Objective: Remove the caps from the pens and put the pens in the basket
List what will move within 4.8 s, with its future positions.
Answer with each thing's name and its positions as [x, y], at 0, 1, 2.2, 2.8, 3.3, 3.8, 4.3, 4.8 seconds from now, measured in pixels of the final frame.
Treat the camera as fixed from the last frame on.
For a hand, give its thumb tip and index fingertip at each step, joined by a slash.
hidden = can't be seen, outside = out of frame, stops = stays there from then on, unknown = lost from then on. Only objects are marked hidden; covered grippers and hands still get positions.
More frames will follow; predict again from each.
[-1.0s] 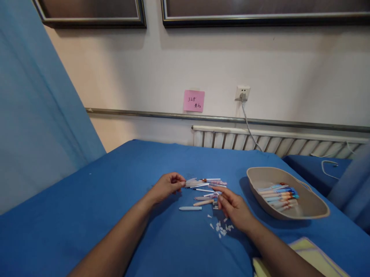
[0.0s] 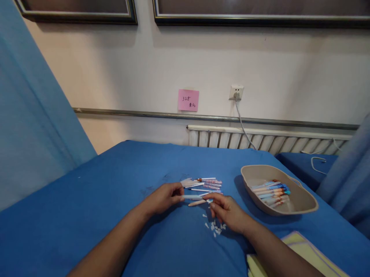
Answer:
light blue pen: [191, 197] [208, 205] [212, 218] [196, 187] [188, 194] [190, 192] [201, 196] [201, 200]
teal pen top section: hidden [206, 195] [206, 195] [206, 195] [215, 200] [213, 198] [217, 189] [220, 195]
white pen refill: [210, 193] hidden [226, 215] [201, 179] [196, 178] [198, 179] [209, 191] hidden
left hand: [185, 198]/[183, 200] [206, 208]/[205, 207] [214, 224]/[216, 227] [198, 190]/[200, 189] [195, 187]/[196, 187] [196, 189]/[197, 189] [202, 199]/[204, 198] [204, 205]/[208, 206]
right hand: [209, 205]/[202, 200] [216, 191]/[211, 199] [227, 184]/[209, 194] [228, 178]/[225, 182] [219, 204]/[214, 200] [218, 201]/[215, 198] [222, 184]/[224, 192] [214, 192]/[216, 197]

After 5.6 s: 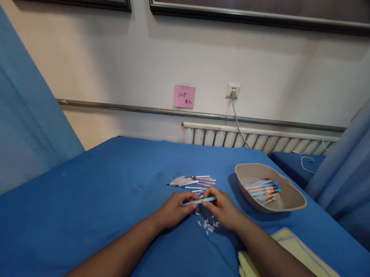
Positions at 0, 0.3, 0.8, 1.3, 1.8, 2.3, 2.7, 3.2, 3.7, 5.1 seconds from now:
light blue pen: [195, 202] [196, 203] [195, 202] [195, 203] [196, 204] [196, 205] [198, 202] [197, 203] [195, 198] [195, 190]
teal pen top section: [209, 199] [209, 200] [208, 201] [208, 200] [209, 202] [210, 203] [208, 202] [207, 202] [209, 198] [202, 186]
left hand: [199, 207]/[204, 206] [198, 207]/[203, 205] [198, 207]/[201, 207] [197, 207]/[202, 207] [197, 208]/[202, 210] [199, 209]/[202, 205] [199, 204]/[197, 211] [197, 196]/[193, 210] [199, 201]/[195, 196] [196, 196]/[192, 197]
right hand: [203, 202]/[204, 200] [203, 201]/[203, 202] [203, 204]/[204, 201] [203, 202]/[205, 203] [203, 203]/[205, 208] [203, 204]/[204, 209] [205, 204]/[203, 206] [203, 205]/[199, 203] [204, 202]/[201, 200] [215, 208]/[215, 205]

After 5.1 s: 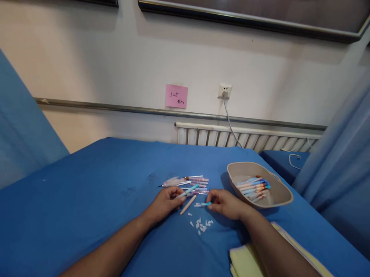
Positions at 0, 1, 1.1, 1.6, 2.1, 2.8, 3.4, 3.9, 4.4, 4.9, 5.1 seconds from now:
teal pen top section: [194, 188] [196, 197] [196, 197] [194, 192] [195, 194] [193, 191] [193, 191] [194, 192] [194, 194] stops
small teal pen cap: [206, 204] [204, 192] [203, 194] [207, 206] [207, 206] [207, 206] [207, 204] [204, 191] [203, 194] stops
right hand: [208, 209]/[208, 205] [207, 192]/[207, 192] [205, 194]/[206, 195] [202, 195]/[202, 192] [202, 195]/[202, 196] [208, 198]/[207, 200] [209, 209]/[209, 204] [207, 193]/[206, 193] [206, 195]/[205, 196] stops

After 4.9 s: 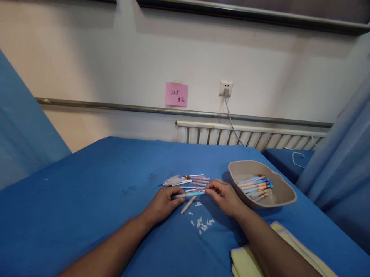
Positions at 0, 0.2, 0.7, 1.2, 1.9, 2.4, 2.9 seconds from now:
left hand: [185, 199]/[186, 200] [185, 200]/[187, 201] [187, 201]/[188, 206] stops

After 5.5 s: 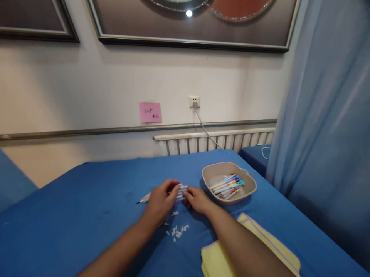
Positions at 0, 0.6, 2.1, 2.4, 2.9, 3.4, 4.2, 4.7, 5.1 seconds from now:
left hand: [179, 188]/[181, 186] [145, 202]/[147, 201] [153, 208]/[157, 205] [155, 212]/[160, 208] [156, 216]/[158, 214] [155, 212]/[157, 215] [156, 210]/[156, 213] [159, 212]/[159, 217] [161, 209]/[161, 208]
right hand: [182, 195]/[182, 196] [182, 202]/[185, 204] [185, 204]/[185, 206] [185, 204]/[185, 206] [185, 205]/[185, 206] [185, 205]/[184, 206] [185, 204]/[184, 206] [173, 205]/[174, 203] [179, 197]/[180, 200]

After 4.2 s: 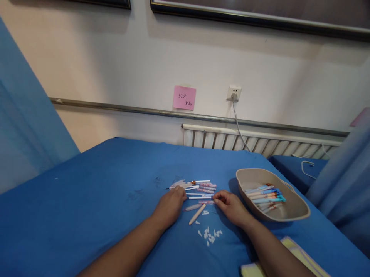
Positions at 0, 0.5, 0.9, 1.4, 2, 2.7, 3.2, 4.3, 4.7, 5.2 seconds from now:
white pen refill: [201, 198] [211, 199] [215, 195] [213, 197] [208, 203] [218, 192] [216, 195] [217, 193] [216, 197] hidden
peach pen barrel: [197, 214] [197, 214] [197, 214] [197, 214] [197, 214] [198, 213] [199, 212] [190, 196] [194, 197] [198, 204]
left hand: [185, 197]/[185, 201] [192, 201]/[192, 207] [196, 200]/[193, 198] [197, 200]/[193, 197] [198, 202]/[194, 199] [200, 210]/[197, 213] [197, 216]/[199, 218] [191, 198]/[192, 198] [191, 201]/[195, 197] [198, 206]/[196, 206]
right hand: [215, 200]/[213, 201] [211, 199]/[208, 197] [218, 193]/[215, 195] [216, 194]/[214, 197] [209, 204]/[205, 202] [221, 192]/[217, 191] [219, 195]/[216, 193] [222, 192]/[217, 192] [219, 195]/[215, 195] [212, 200]/[206, 201]

